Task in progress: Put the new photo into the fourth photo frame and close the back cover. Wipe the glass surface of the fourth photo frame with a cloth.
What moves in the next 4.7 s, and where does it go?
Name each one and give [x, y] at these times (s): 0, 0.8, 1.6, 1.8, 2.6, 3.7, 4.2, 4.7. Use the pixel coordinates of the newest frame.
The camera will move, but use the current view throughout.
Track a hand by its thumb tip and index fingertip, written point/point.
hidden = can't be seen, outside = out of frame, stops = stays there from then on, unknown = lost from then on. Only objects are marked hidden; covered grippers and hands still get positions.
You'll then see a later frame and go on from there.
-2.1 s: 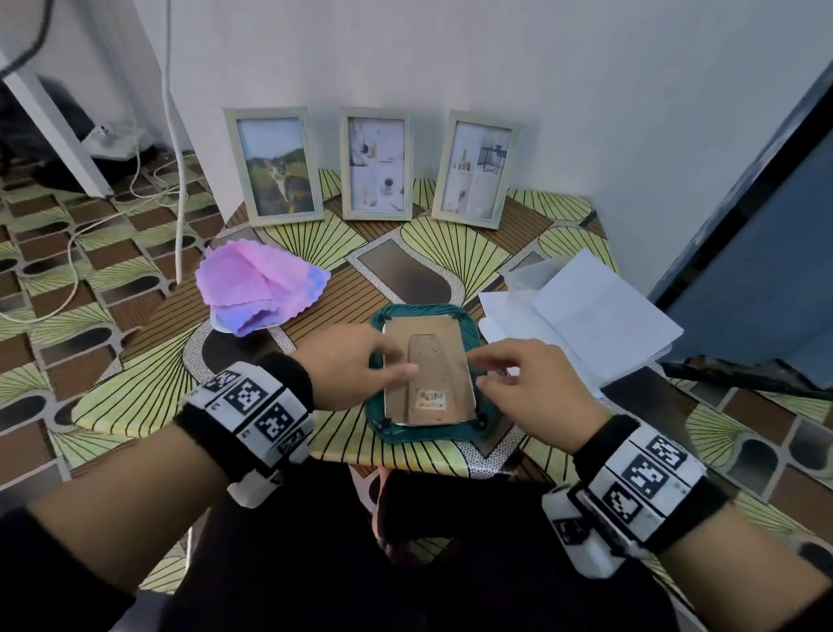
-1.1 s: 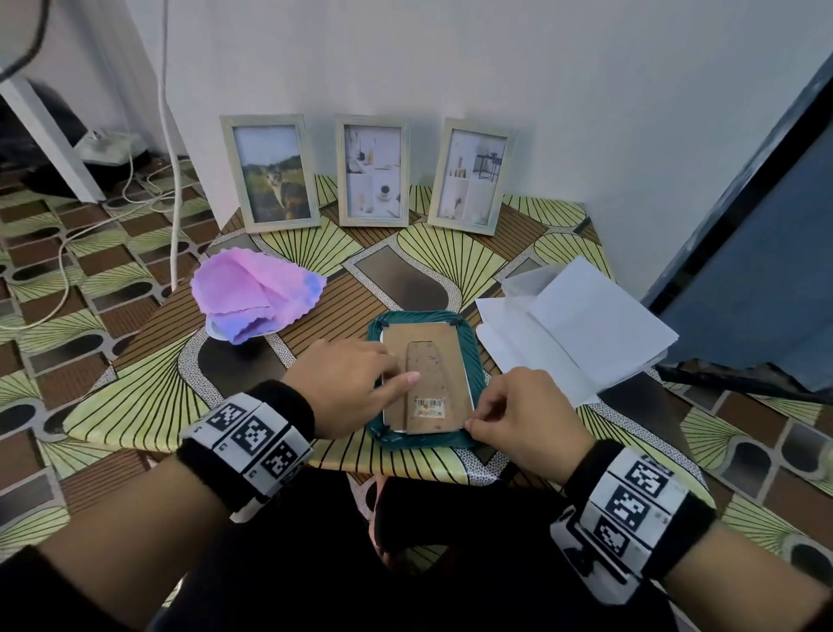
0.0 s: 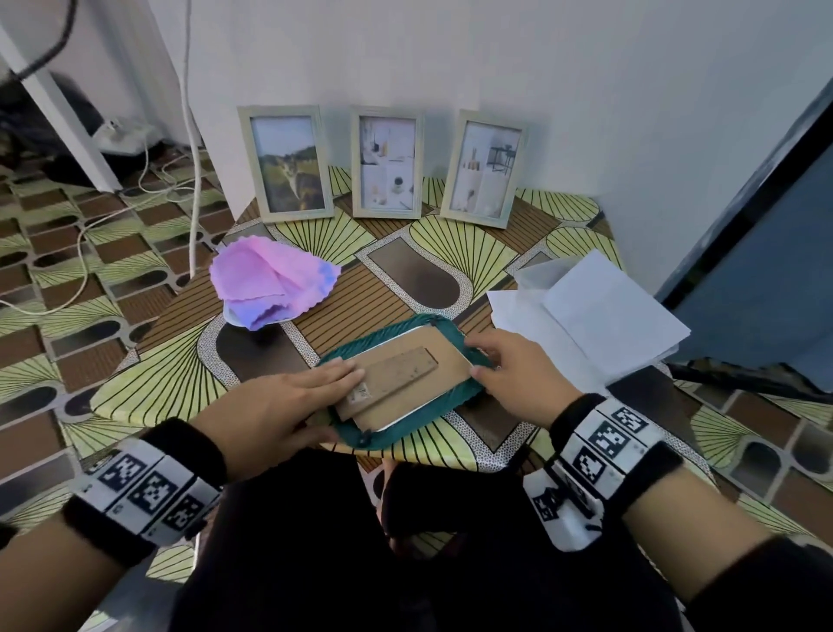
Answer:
green photo frame: [401, 381] [400, 360] [394, 372] [391, 374] [390, 371] [400, 375] [402, 368] [399, 375]
pink and purple cloth: [271, 280] [271, 280] [271, 280] [299, 278] [253, 290] [273, 235] [399, 351] [383, 358]
left hand: [342, 432]/[368, 363] [334, 362]/[332, 328] [328, 362]/[329, 340] [278, 282]/[300, 238] [240, 309]/[261, 283] [252, 234]/[274, 241] [438, 417]/[424, 352] [353, 356]/[357, 304]
right hand: [470, 363]/[462, 341] [451, 327]/[453, 328] [457, 378]/[458, 351] [449, 357]/[445, 335] [438, 352]/[445, 318] [433, 353]/[424, 301] [456, 322]/[441, 295] [359, 387]/[388, 323]

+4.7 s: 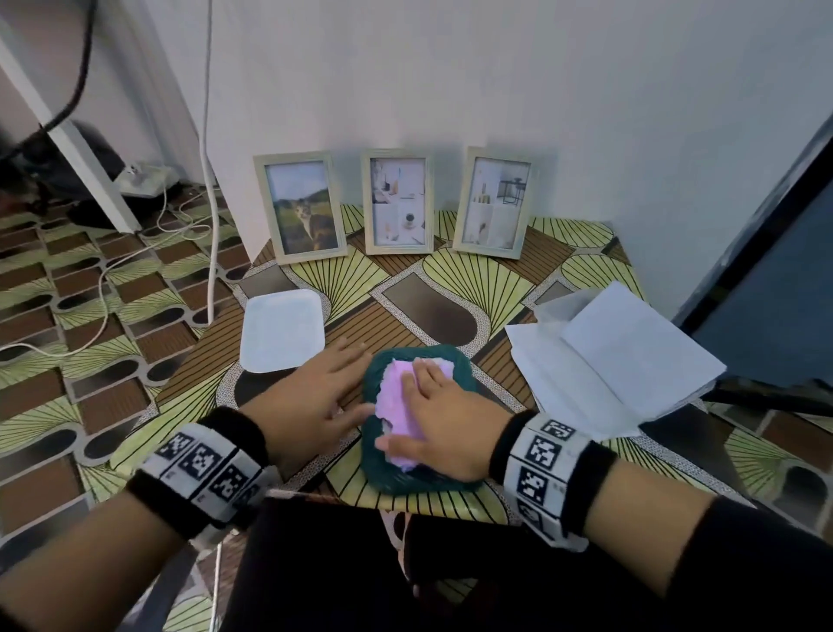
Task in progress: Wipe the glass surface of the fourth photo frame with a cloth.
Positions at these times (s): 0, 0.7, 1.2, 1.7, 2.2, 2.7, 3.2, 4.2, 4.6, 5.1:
pink and purple cloth: [404, 401] [409, 366] [391, 390] [447, 435] [427, 376] [384, 423] [446, 418] [429, 454] [441, 406] [398, 360]
left hand: [374, 403]/[375, 347] [392, 465]/[397, 354] [395, 457]/[396, 357] [393, 461]/[391, 353] [393, 463]/[391, 353] [392, 459]/[390, 355] [393, 463]/[391, 353] [393, 463]/[391, 351] [396, 461]/[392, 350] [399, 460]/[413, 366]
right hand: [380, 436]/[407, 365] [434, 386]/[411, 352] [416, 439]/[374, 389] [469, 452]/[442, 456] [457, 390]/[432, 373] [419, 445]/[390, 450] [466, 430]/[445, 433] [459, 464]/[430, 479] [470, 430]/[431, 406] [408, 424]/[379, 358]

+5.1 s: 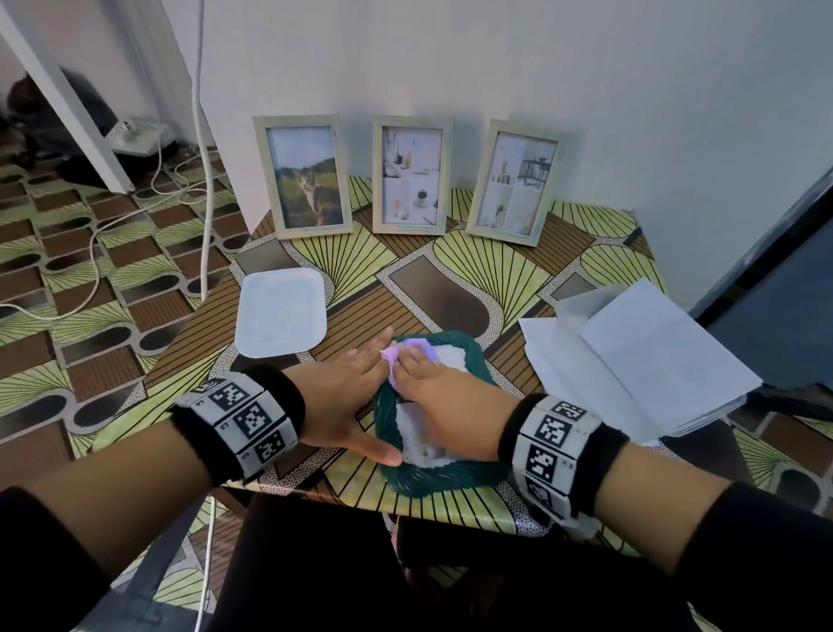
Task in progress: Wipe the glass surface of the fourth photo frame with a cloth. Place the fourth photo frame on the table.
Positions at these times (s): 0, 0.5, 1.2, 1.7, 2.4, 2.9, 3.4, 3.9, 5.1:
green photo frame: [437, 412] [438, 410] [439, 413] [444, 420] [447, 426] [440, 411] [439, 412] [441, 414] [561, 365]
pink and purple cloth: [407, 353] [436, 438] [427, 353] [460, 379] [448, 346] [287, 268] [287, 288] [279, 299] [279, 299]
left hand: [405, 463]/[422, 359] [399, 462]/[398, 340] [402, 459]/[402, 337] [450, 410]/[454, 315] [441, 353]/[470, 347] [254, 279]/[300, 254] [327, 342]/[340, 293] [414, 420]/[401, 357] [466, 367]/[485, 291]
right hand: [415, 421]/[386, 349] [471, 448]/[424, 453] [438, 368]/[425, 357] [555, 352]/[499, 368] [509, 389]/[489, 391] [479, 381]/[476, 366] [479, 391]/[484, 363] [474, 393]/[472, 368] [638, 353]/[640, 274]

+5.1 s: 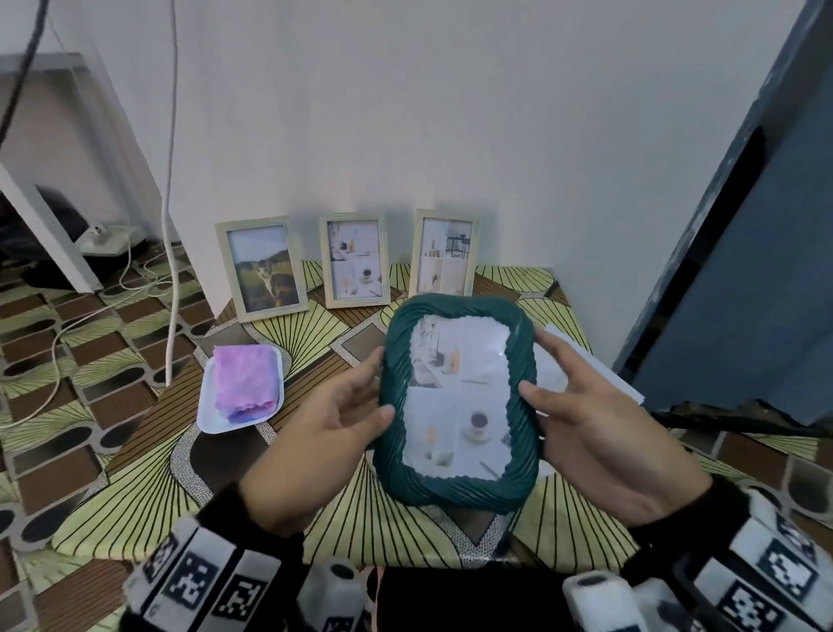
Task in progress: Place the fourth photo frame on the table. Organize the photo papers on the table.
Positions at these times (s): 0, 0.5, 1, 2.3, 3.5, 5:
green photo frame: [457, 400] [563, 255] [559, 228] [530, 263] stops
stack of white photo papers: [552, 371] [552, 371] [552, 371] [552, 371] [552, 374] [422, 389]
left hand: [389, 412]/[399, 348] [499, 259]/[533, 228] [511, 228]/[521, 189] [498, 271]/[501, 233] [489, 405]/[473, 365] [369, 409]/[380, 355]
right hand: [517, 384]/[511, 323] [618, 249]/[598, 216] [599, 241]/[589, 205] [548, 276]/[556, 256] [614, 407]/[604, 385] [487, 371]/[487, 337]

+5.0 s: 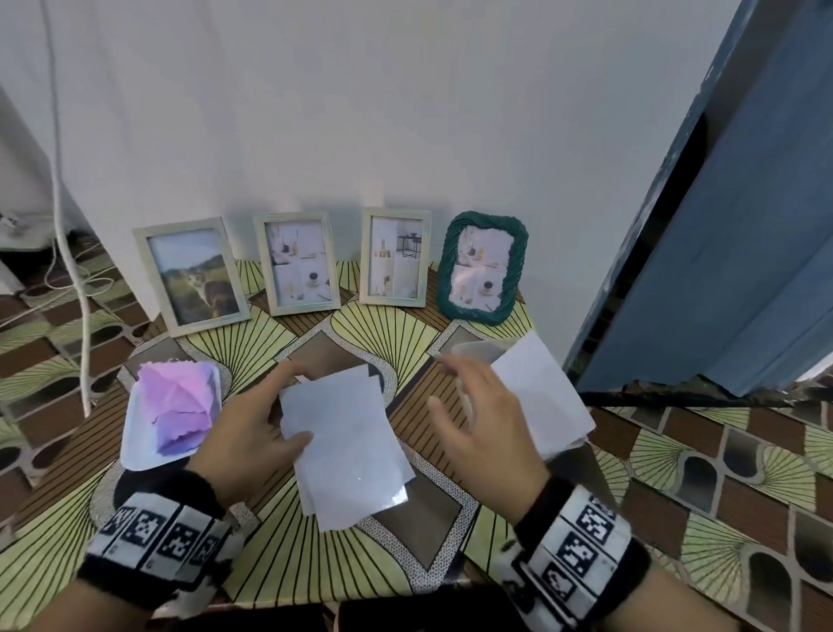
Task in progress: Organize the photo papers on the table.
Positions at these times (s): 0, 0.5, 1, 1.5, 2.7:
stack of white photo papers: [345, 446] [352, 436] [375, 407] [424, 359] [516, 388]
left hand: [309, 438]/[317, 381] [322, 428]/[311, 377] [349, 429]/[331, 367] [368, 354]/[368, 324] [498, 410]/[480, 351]
right hand: [429, 397]/[430, 358] [372, 421]/[368, 392] [392, 428]/[393, 375] [456, 370]/[451, 329] [552, 380]/[548, 381]

